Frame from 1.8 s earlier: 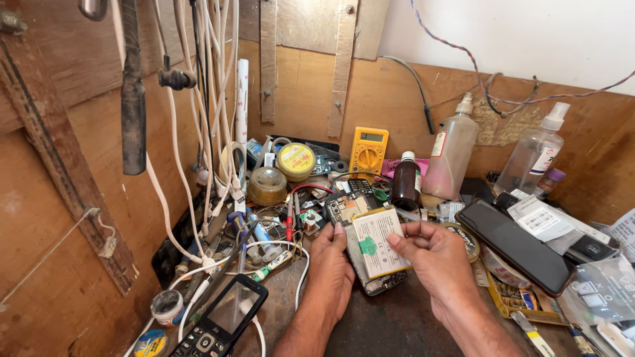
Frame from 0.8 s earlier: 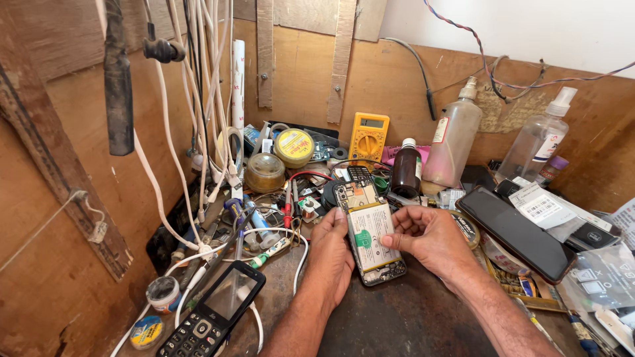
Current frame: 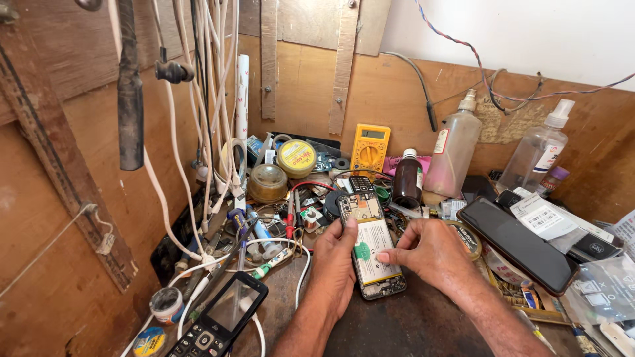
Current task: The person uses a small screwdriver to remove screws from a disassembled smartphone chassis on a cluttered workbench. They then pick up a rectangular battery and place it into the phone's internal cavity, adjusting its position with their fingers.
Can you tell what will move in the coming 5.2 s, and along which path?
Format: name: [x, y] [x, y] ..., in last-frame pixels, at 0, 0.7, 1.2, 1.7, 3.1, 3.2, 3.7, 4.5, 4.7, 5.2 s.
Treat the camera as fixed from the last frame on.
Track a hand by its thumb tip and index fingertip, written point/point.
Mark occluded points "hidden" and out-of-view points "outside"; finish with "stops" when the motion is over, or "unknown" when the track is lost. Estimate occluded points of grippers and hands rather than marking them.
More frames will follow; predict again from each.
left hand: [350, 219]/[364, 216] [368, 235]/[366, 220] [371, 234]/[367, 223] [372, 238]/[360, 214] [372, 238]/[362, 217] [371, 237]/[361, 217] [373, 240]/[365, 219] [371, 239]/[366, 219] [372, 239]/[367, 221] [368, 233]/[366, 218]
right hand: [379, 257]/[407, 256] [387, 251]/[393, 257] [385, 254]/[391, 262] [386, 217]/[387, 218] [386, 218]/[386, 219] [391, 215]/[392, 210] [386, 246]/[381, 225] [407, 245]/[404, 236] stops

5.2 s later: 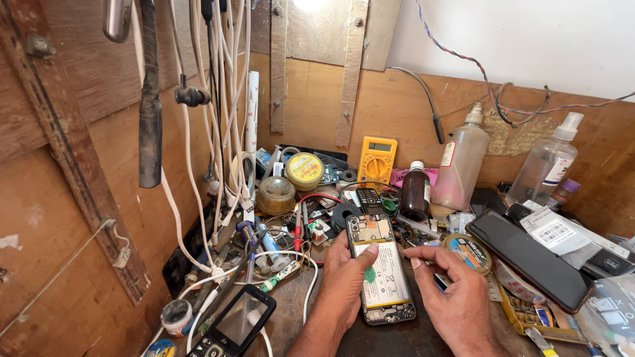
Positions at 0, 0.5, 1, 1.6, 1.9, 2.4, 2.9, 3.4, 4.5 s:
white rectangular phone battery with green sticker: [381, 275] [374, 265] [373, 263] [375, 268] [376, 267] [374, 269] [369, 258] [369, 265] [371, 267]
open smartphone chassis: [380, 270] [371, 262] [371, 261] [372, 264] [373, 264] [373, 265] [368, 255] [368, 262] [370, 264]
left hand: [376, 246]/[373, 230] [334, 225]/[363, 223] [339, 232]/[356, 226] [338, 222]/[373, 230] [333, 217]/[372, 217] [339, 232]/[359, 224] [332, 225]/[371, 222] [338, 227]/[382, 233] [342, 229]/[391, 243]
right hand: [416, 262]/[412, 252] [364, 285]/[400, 263] [363, 282]/[400, 263] [357, 288]/[396, 254] [360, 281]/[393, 250] [372, 276]/[396, 256] [378, 282]/[388, 254] [389, 295]/[393, 281] [388, 311]/[385, 291]

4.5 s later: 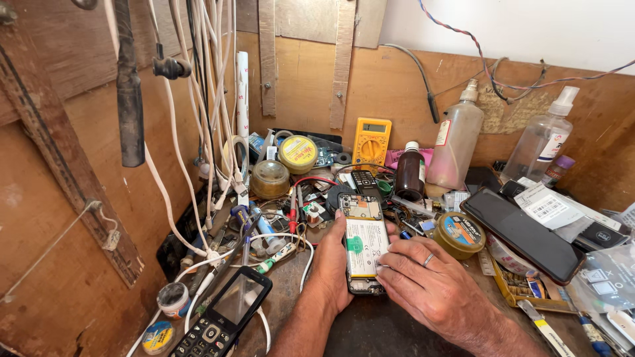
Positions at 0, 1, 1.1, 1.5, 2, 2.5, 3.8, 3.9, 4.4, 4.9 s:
white rectangular phone battery with green sticker: [367, 248] [373, 258] [374, 261] [375, 263] [376, 262] [379, 262] [378, 267] [377, 268] [371, 270] [373, 271]
open smartphone chassis: [366, 245] [372, 254] [373, 256] [375, 257] [376, 258] [378, 257] [378, 264] [376, 264] [371, 266] [372, 267]
left hand: [338, 212]/[387, 224] [372, 228]/[373, 220] [374, 232]/[374, 223] [379, 237]/[373, 214] [380, 239]/[373, 211] [381, 238]/[376, 211] [381, 244]/[382, 229] [381, 242]/[380, 225] [376, 246]/[362, 209] [375, 247]/[360, 212]
right hand: [385, 290]/[381, 270] [434, 263]/[444, 259] [434, 267]/[443, 259] [437, 261]/[441, 252] [413, 228]/[404, 223] [413, 231]/[405, 225] [413, 233]/[404, 233] [437, 224]/[427, 221] [428, 264]/[433, 257] [426, 261]/[441, 257]

